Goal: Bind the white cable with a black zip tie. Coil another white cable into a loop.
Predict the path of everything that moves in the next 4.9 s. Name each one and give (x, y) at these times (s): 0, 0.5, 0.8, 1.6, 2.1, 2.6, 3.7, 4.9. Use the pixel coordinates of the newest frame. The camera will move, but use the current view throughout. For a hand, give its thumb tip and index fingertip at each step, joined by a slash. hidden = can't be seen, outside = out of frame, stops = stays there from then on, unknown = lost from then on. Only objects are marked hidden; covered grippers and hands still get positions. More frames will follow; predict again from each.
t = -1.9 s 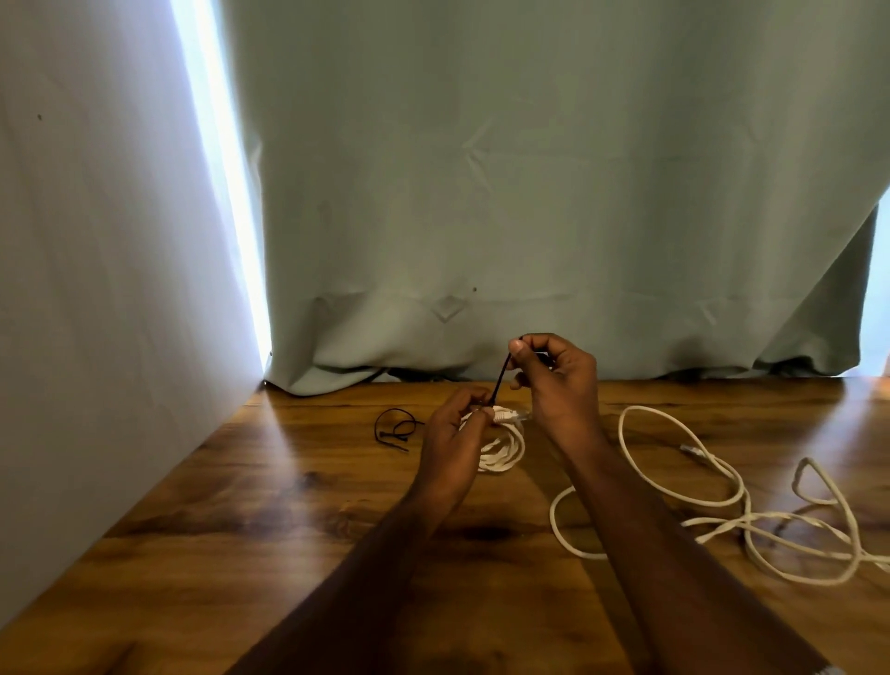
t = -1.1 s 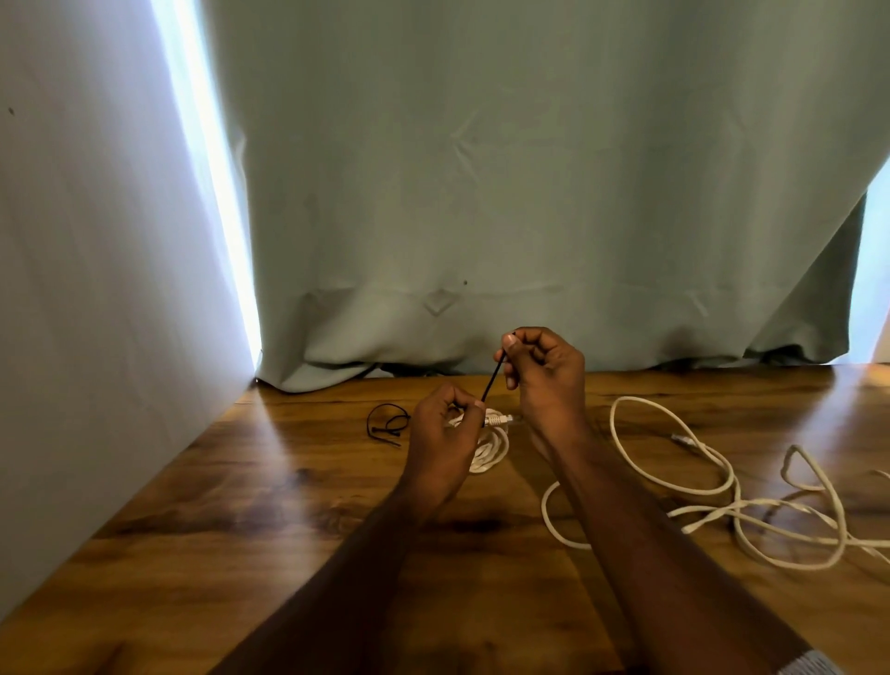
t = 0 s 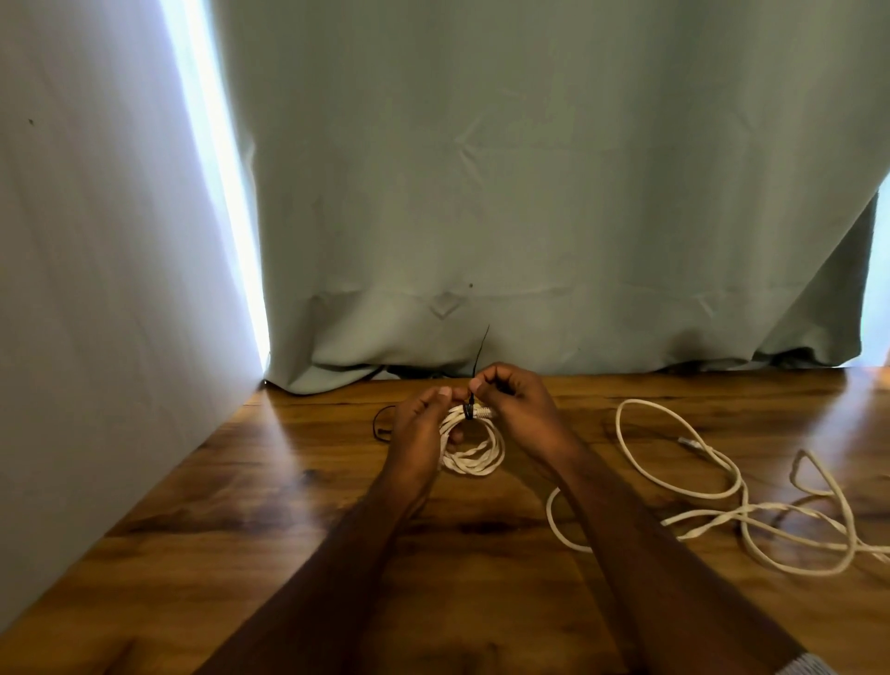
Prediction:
coiled white cable: (471, 443) (481, 439) (472, 435) (273, 472) (287, 468) stops
black zip tie: (474, 376) (481, 375) (465, 376) (231, 547) (234, 537) (245, 526) stops
twisted white cable: (787, 508) (787, 508) (787, 508) (787, 508) (787, 508) (787, 508) outside (690, 348)
left hand: (447, 391)/(469, 394) (477, 411)/(483, 409) (470, 406)/(476, 403) (231, 502)/(246, 497) (246, 473)/(257, 471) (404, 446)/(417, 443) (619, 528)/(640, 531) (688, 359)/(680, 344)
right hand: (473, 381)/(467, 389) (480, 387)/(477, 394) (465, 388)/(463, 394) (248, 509)/(257, 485) (265, 497)/(276, 476) (427, 449)/(421, 446) (653, 555)/(630, 539) (655, 287)/(667, 305)

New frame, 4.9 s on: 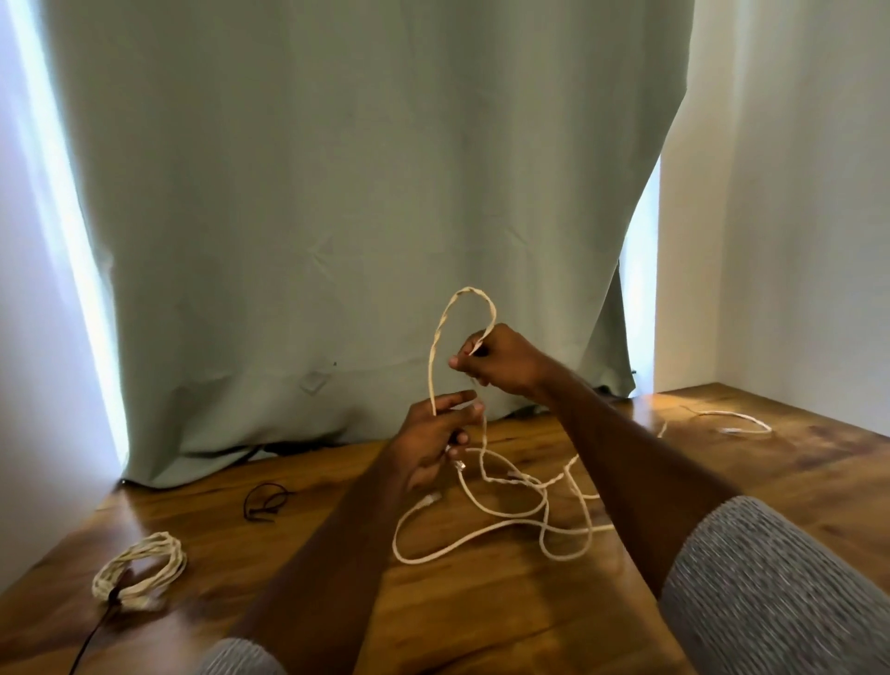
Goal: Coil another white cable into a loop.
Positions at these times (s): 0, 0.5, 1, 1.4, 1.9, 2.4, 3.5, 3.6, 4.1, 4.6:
twisted white cable: (480, 404) (443, 415) (437, 421) (512, 398) (430, 420) (451, 456) (428, 496) (449, 442) (461, 426) (388, 548)
smooth white cable: (517, 509) (519, 511) (511, 512) (510, 508) (469, 492) stops
left hand: (480, 411)/(479, 401) (435, 378)/(438, 385) (439, 386)/(442, 392) (414, 391)/(425, 397) (354, 399)/(367, 413) (346, 427)/(375, 435) (326, 412)/(342, 392) (332, 419)/(342, 401) (344, 424)/(370, 432) (316, 411)/(304, 393)
right hand: (451, 363)/(462, 374) (509, 494)/(502, 479) (452, 470)/(459, 448) (482, 456)/(488, 424) (425, 383)/(421, 346) (371, 434)/(376, 419) (411, 477)/(428, 470) (399, 492)/(411, 483) (379, 432)/(377, 392) (396, 477)/(397, 463)

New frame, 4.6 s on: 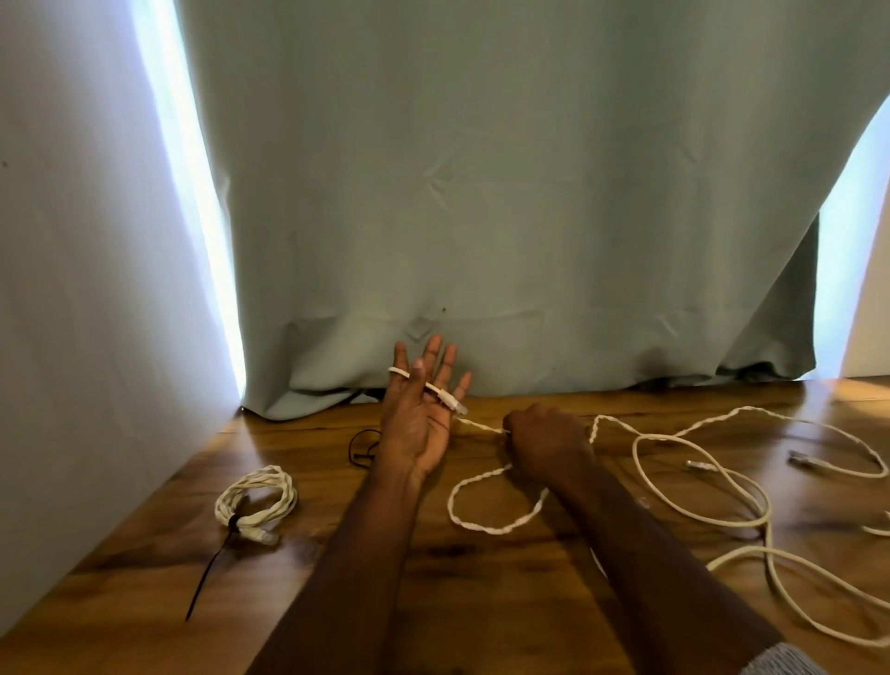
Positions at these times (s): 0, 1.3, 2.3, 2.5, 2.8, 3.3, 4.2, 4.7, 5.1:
twisted white cable: (508, 527) (551, 546) (534, 524) (540, 535) (506, 507) (476, 487) (495, 500) (504, 495) (514, 482)
left hand: (429, 360)/(413, 339) (484, 401)/(492, 440) (458, 394)/(469, 409) (453, 397)/(463, 411) (437, 397)/(472, 394) (420, 383)/(451, 373) (466, 402)/(466, 426) (454, 392)/(474, 405) (468, 395)/(488, 413)
right hand: (509, 443)/(510, 427) (490, 404)/(485, 415) (498, 391)/(485, 407) (500, 402)/(487, 404) (498, 423)/(493, 434) (484, 422)/(490, 411) (495, 385)/(488, 396) (494, 401)/(492, 421) (503, 394)/(503, 403)

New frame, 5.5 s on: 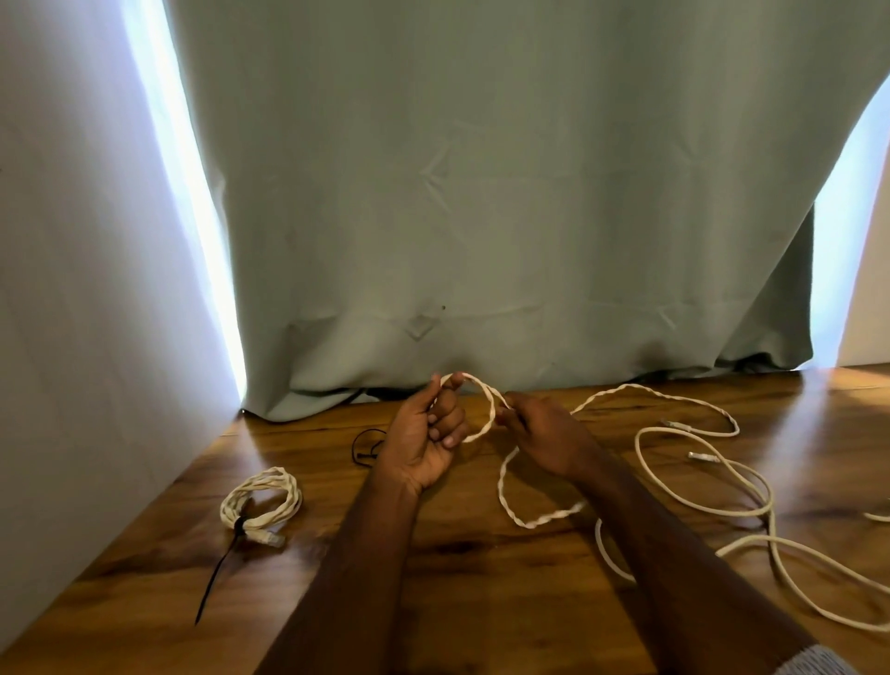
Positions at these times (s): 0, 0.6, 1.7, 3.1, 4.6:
twisted white cable: (502, 473) (478, 457) (449, 428) (497, 432) (481, 422)
left hand: (442, 379)/(467, 382) (449, 364)/(461, 366) (449, 385)/(457, 387) (490, 400)/(492, 425) (447, 388)/(452, 421)
right hand: (496, 406)/(495, 420) (504, 471)/(488, 448) (526, 455)/(511, 453) (530, 371)/(502, 332) (505, 436)/(485, 425)

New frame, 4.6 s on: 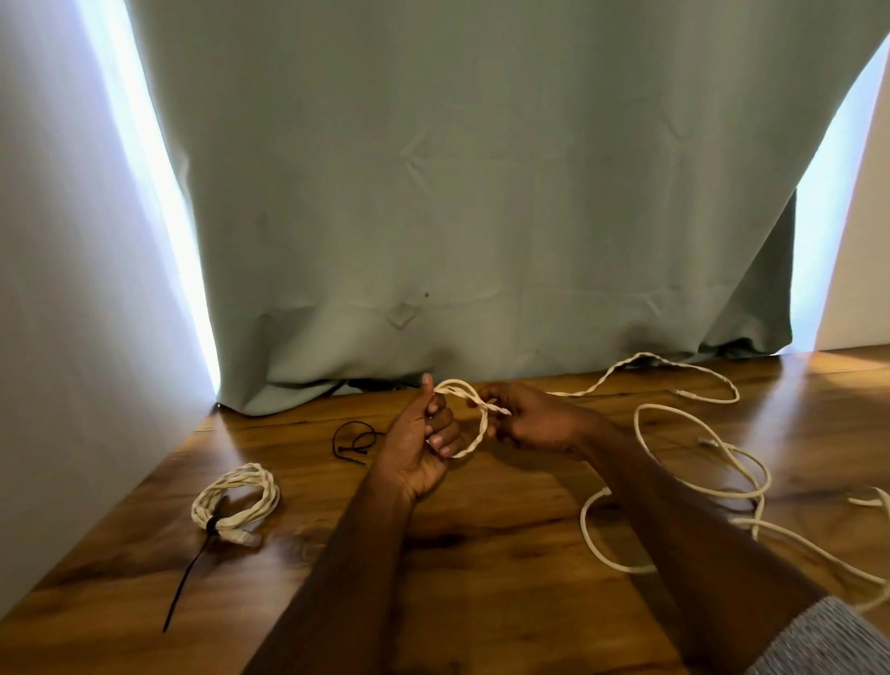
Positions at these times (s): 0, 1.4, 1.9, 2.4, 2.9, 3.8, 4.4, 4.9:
twisted white cable: (466, 412) (475, 418) (436, 382) (402, 380) (404, 389) (485, 445) (466, 408) (477, 406)
left hand: (430, 378)/(436, 412) (457, 373)/(462, 402) (405, 361)/(445, 348) (382, 359)/(400, 345) (411, 374)/(414, 358) (482, 393)/(478, 428) (438, 367)/(449, 405) (454, 374)/(462, 400)
right hand: (491, 426)/(469, 416) (500, 376)/(491, 407) (495, 381)/(495, 405) (477, 416)/(492, 421) (457, 428)/(460, 416) (473, 397)/(475, 395) (464, 356)/(449, 398) (491, 343)/(489, 393)

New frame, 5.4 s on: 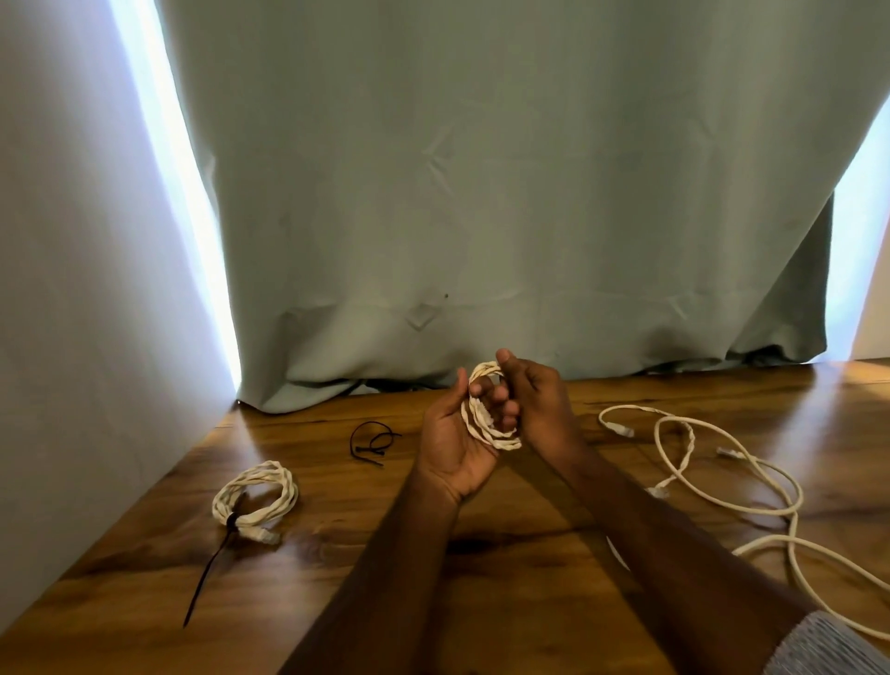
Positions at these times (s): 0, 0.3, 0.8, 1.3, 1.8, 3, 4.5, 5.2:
twisted white cable: (491, 406) (475, 394) (447, 387) (414, 405) (490, 422) (479, 402) (417, 382) (416, 378)
left hand: (464, 370)/(485, 394) (445, 361)/(453, 385) (416, 356)/(455, 348) (410, 372)/(419, 370) (500, 407)/(510, 433) (440, 369)/(457, 400) (393, 355)/(425, 350) (428, 364)/(438, 375)
right hand: (499, 352)/(491, 392) (514, 366)/(514, 410) (485, 432)/(497, 420) (475, 431)/(497, 427) (488, 417)/(510, 401) (488, 374)/(478, 389) (508, 456)/(504, 444) (495, 491)/(473, 486)

